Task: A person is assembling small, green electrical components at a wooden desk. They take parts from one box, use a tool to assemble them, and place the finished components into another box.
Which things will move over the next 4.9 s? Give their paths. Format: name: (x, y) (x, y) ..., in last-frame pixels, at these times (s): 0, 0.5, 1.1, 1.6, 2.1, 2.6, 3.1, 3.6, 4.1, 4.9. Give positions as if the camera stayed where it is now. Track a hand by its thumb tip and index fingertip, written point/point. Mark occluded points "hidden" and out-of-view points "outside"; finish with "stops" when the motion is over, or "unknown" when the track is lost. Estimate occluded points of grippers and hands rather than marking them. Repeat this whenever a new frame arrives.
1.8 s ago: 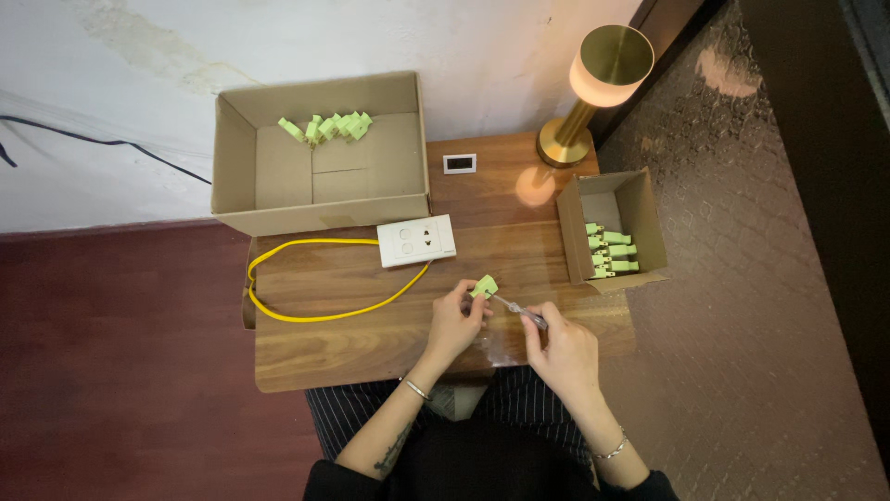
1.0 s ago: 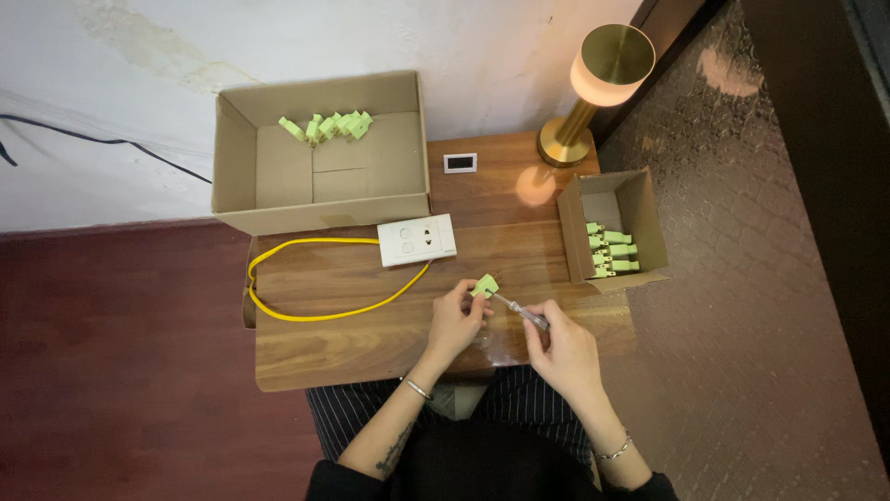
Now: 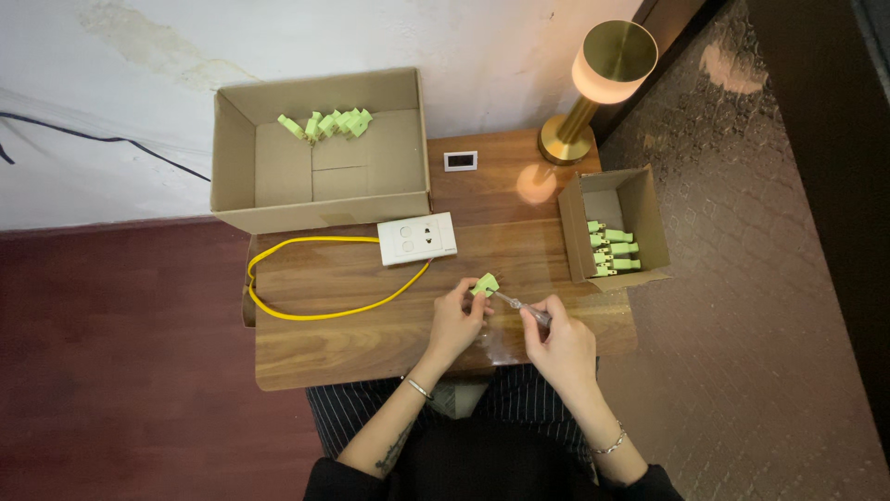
clear-handled tester screwdriver: (521, 306) (520, 306) (520, 304) (520, 306) (520, 308) (517, 307) (516, 306) (531, 283) (530, 291) (509, 267)
light green electrical plug: (485, 285) (486, 285) (484, 284) (483, 285) (485, 285) (485, 285) (484, 285) (482, 282) (529, 253) (594, 234)
left hand: (483, 296)/(487, 286) (481, 296)/(486, 286) (482, 295)/(485, 285) (481, 295)/(484, 285) (482, 295)/(487, 288) (481, 295)/(485, 286) (482, 295)/(486, 284) (477, 291)/(480, 280) (541, 265)/(529, 244) (618, 211)/(623, 218)
right hand: (524, 315)/(534, 314) (523, 313)/(535, 317) (521, 309)/(532, 312) (522, 306)/(535, 319) (516, 318)/(521, 305) (514, 316)/(520, 311) (515, 312)/(524, 312) (528, 298)/(537, 294) (522, 294)/(532, 291) (518, 305)/(529, 300)

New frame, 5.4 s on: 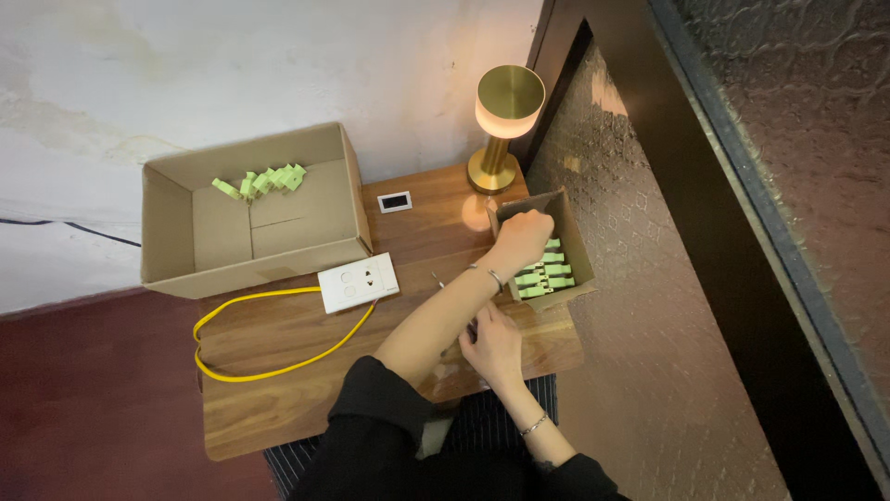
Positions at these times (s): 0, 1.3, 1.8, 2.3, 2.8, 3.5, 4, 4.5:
left hand: (535, 240)/(536, 239) (534, 257)/(535, 252) (538, 255)/(542, 253) (534, 251)/(539, 249) (525, 265)/(531, 268) (584, 340)/(605, 330) (502, 440)/(498, 409) outside

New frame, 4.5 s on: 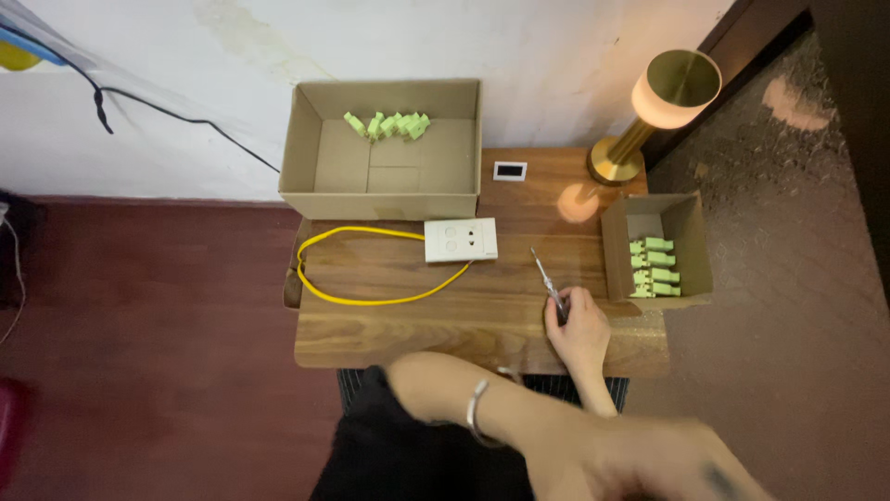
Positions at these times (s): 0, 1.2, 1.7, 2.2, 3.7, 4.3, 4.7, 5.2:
light green electrical plug: (355, 124) (358, 126) (477, 228) (501, 297) (509, 311) (512, 300) stops
left hand: outside (353, 127)/(355, 125) (470, 241)/(467, 227) (508, 308)/(499, 281) (511, 325)/(508, 303) (519, 313)/(509, 289) (516, 310)/(508, 294) (515, 312)/(505, 297)
right hand: (549, 305)/(561, 301) (548, 306)/(559, 292) (551, 314)/(555, 302) (520, 318)/(523, 303) (548, 312)/(537, 303) (547, 308)/(560, 297) (547, 305)/(555, 301) (544, 299)/(550, 291)

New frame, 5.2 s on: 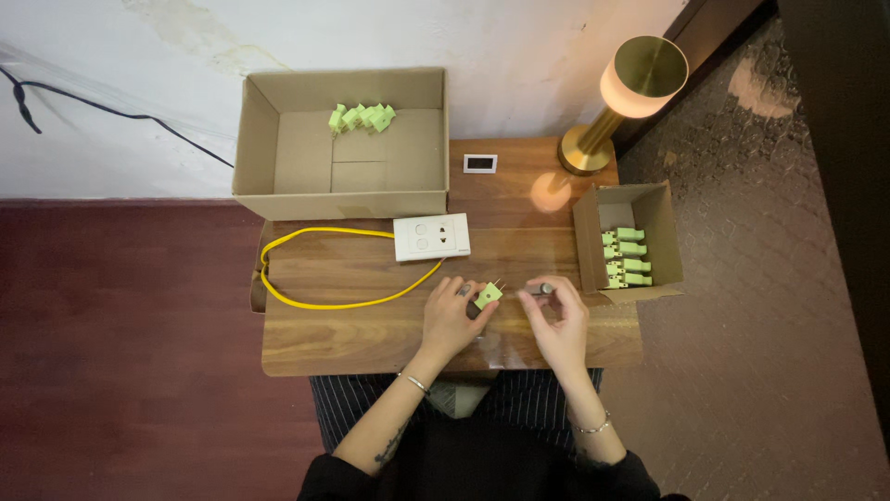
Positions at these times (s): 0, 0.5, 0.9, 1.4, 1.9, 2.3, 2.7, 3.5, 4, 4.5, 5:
clear-handled tester screwdriver: (530, 289) (514, 285) (516, 284) (513, 285) (514, 283) (511, 285) (501, 288) (489, 293) (506, 285) stops
right hand: (521, 293)/(527, 285) (505, 285)/(512, 278) (509, 284)/(516, 279) (505, 284)/(511, 278) (505, 284)/(511, 278) (504, 285)/(511, 267) (485, 288)/(498, 278) (488, 295)/(475, 285) (503, 285)/(509, 272) stops

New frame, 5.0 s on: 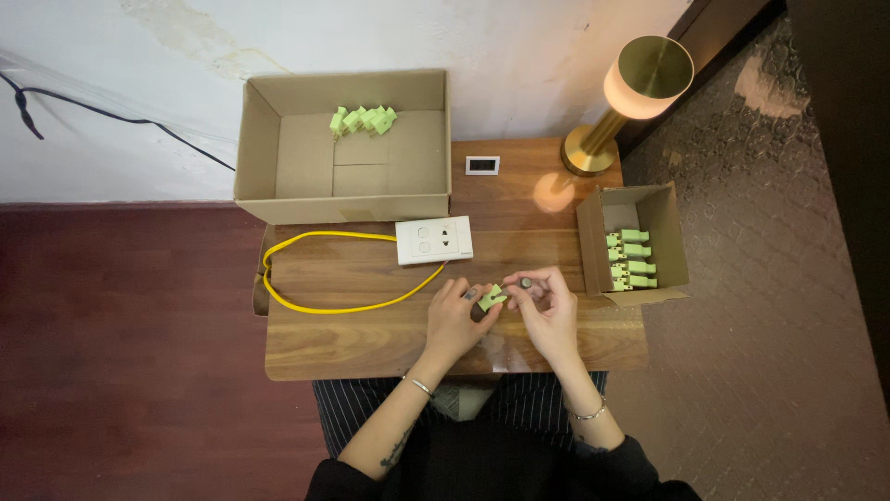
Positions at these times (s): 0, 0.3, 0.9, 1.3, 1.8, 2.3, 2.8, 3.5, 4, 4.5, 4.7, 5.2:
right hand: (510, 287)/(520, 277) (507, 289)/(519, 279) (512, 288)/(509, 269) (514, 287)/(510, 267) (520, 289)/(515, 269) (536, 283)/(515, 280) (516, 289)/(515, 278) (514, 292)/(513, 278) (527, 288)/(519, 274) (524, 290)/(520, 277) stops

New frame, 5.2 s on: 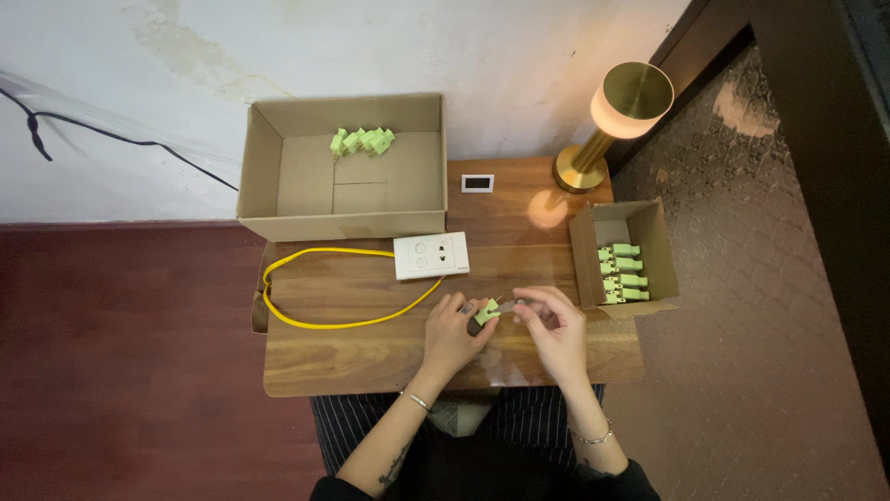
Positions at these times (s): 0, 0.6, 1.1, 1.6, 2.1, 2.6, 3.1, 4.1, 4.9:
clear-handled tester screwdriver: (509, 305) (512, 304) (509, 307) (507, 307) (515, 305) (533, 285) (537, 281) stops
right hand: (515, 305)/(514, 293) (513, 306)/(522, 289) (511, 310)/(517, 298) (513, 312)/(507, 297) (524, 303)/(519, 282) (537, 313)/(528, 305) (548, 317)/(540, 307) (547, 318)/(542, 306) (493, 328)/(490, 306)

